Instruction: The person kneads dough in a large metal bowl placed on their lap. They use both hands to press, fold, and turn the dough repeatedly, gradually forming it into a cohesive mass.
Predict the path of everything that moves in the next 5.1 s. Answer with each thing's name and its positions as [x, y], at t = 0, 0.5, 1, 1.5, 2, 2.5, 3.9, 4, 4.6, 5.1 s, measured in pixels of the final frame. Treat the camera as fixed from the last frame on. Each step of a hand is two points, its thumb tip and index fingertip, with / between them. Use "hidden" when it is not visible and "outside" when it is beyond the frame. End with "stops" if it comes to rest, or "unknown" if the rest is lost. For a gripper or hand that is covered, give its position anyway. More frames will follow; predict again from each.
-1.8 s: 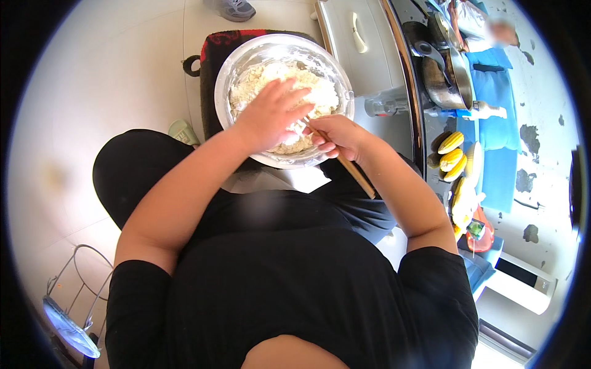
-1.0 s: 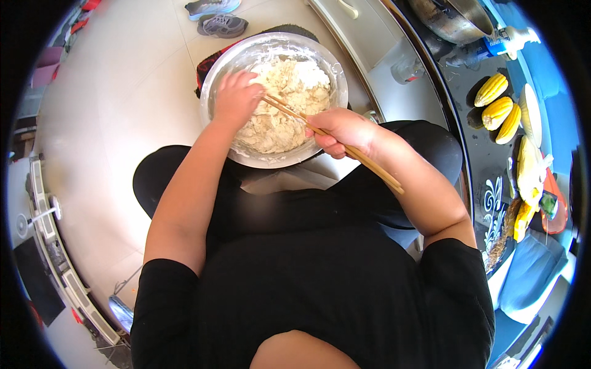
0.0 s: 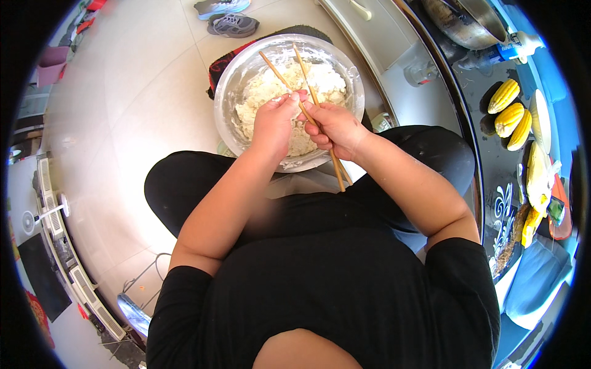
shaggy white dough: [291, 104] [291, 104] [291, 104] [291, 104] [291, 104] [291, 104] [291, 104] [291, 104] [299, 110] [297, 118]
pair of wooden chopsticks: [312, 116] [309, 122] [316, 118] [302, 118] [317, 116] [428, 30] [485, 17] stops
left hand: [295, 94]/[304, 94] [274, 76]/[285, 78] [261, 75]/[263, 74] [277, 81]/[280, 77] [263, 88]/[265, 87] [275, 103]/[270, 106] [285, 109]/[289, 92] [282, 108]/[283, 94] [256, 98]/[256, 83] [235, 86]/[230, 78]
right hand: [306, 105]/[304, 119] [305, 110]/[304, 127] [310, 113]/[305, 122] [299, 122]/[306, 125] [312, 121]/[319, 125] [442, 84]/[445, 61] [286, 150]/[275, 122] [300, 133]/[302, 119] [307, 76]/[318, 59] [250, 95]/[268, 78]

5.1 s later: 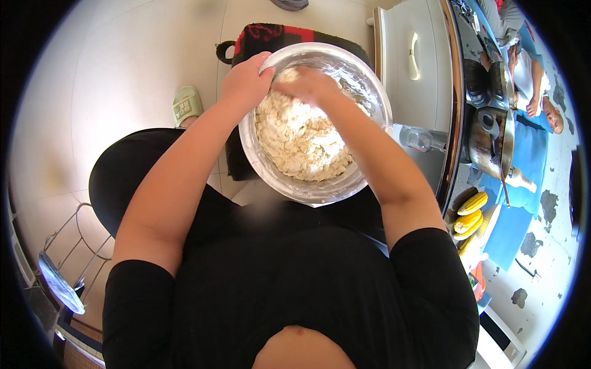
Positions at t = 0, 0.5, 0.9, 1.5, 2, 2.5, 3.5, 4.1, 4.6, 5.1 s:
right hand: [277, 87]/[299, 75] [326, 166]/[320, 146] [318, 137]/[310, 121] [287, 70]/[303, 75] [336, 165]/[327, 143] [331, 138]/[326, 107] [332, 72]/[328, 72] [289, 77]/[287, 77] [356, 78]/[352, 78] [277, 102]/[280, 96]

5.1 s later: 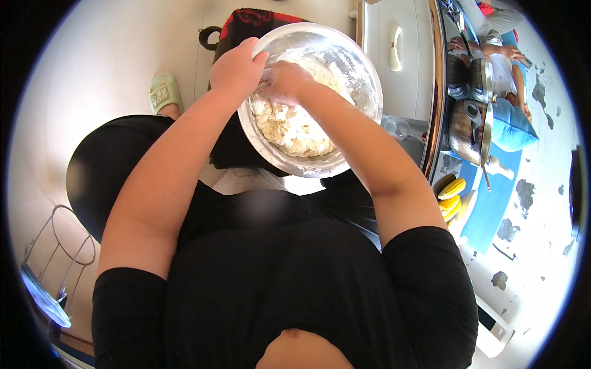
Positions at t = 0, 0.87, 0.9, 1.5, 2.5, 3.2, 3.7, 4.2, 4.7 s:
left hand: [265, 53]/[257, 44] [271, 54]/[263, 42] [272, 54]/[264, 42] [272, 52]/[265, 41] [274, 52]/[267, 45] [263, 71]/[246, 59] [262, 57]/[254, 46] [265, 57]/[258, 43] [264, 58]/[252, 43]
right hand: [271, 88]/[273, 83] [324, 148]/[310, 129] [323, 146]/[308, 130] [310, 116]/[300, 94] [320, 152]/[307, 132] [329, 114]/[323, 94] [261, 83]/[267, 66] [326, 146]/[311, 128] [292, 104]/[278, 82]

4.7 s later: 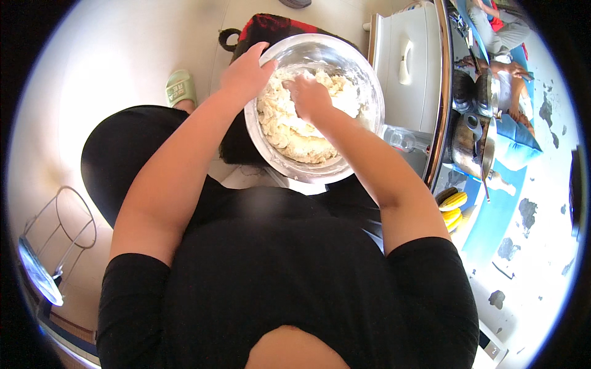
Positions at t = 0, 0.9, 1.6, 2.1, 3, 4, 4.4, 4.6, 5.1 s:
large metal bowl: [314, 108] [270, 103] [277, 94] [218, 115] [167, 162] [137, 227] [131, 232] stops
shaggy white dough: [306, 116] [271, 113] [273, 103] [219, 124] [165, 192] [149, 218] [143, 211] [134, 232] [147, 227]
stool with red and black cover: [288, 89] [288, 89] [245, 115] [134, 207] stops
left hand: [275, 62]/[264, 47] [205, 88]/[193, 77] [229, 141]/[231, 141] [168, 155]/[166, 154] [128, 210]/[123, 201] [128, 265]/[123, 262] [125, 262]/[119, 258] stops
right hand: [299, 107]/[287, 86] [230, 142]/[217, 117] [229, 121]/[233, 90] [186, 129]/[183, 111] [118, 185]/[119, 191] [165, 213]/[161, 220] [140, 222]/[134, 222] [139, 234]/[131, 233] [143, 252]/[140, 238]

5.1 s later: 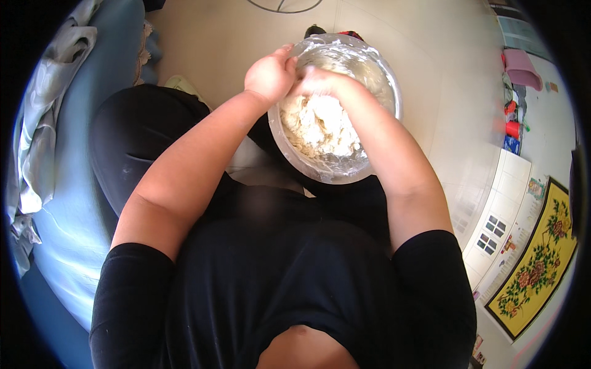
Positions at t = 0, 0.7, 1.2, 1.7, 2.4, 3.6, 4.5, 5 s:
shaggy white dough: [321, 120] [332, 114] [332, 111] [327, 110] [322, 113] stops
right hand: [288, 96]/[290, 91] [319, 123]/[309, 109] [349, 127]/[347, 106] [332, 88]/[328, 84] [324, 123]/[323, 126] [310, 125]/[308, 105] [328, 113]/[320, 96] [309, 75]/[304, 72]

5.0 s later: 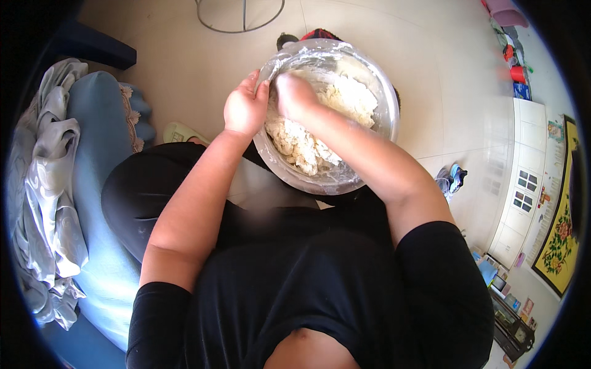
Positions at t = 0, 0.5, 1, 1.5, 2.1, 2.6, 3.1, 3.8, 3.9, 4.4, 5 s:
left hand: [266, 83]/[258, 72] [266, 80]/[258, 70] [264, 76]/[260, 69] [265, 76]/[260, 67] [268, 76]/[262, 67] [269, 75]/[263, 67] [272, 78]/[260, 66] [275, 83]/[263, 72] [276, 81]/[264, 70] stops
right hand: [289, 88]/[285, 86] [310, 67]/[309, 68] [324, 68]/[322, 72] [310, 73]/[305, 74] [316, 69]/[310, 70] [307, 69]/[299, 70] [285, 92]/[291, 93] [322, 139]/[317, 138] [311, 123]/[307, 119] [337, 104]/[328, 100] [313, 146]/[301, 134]

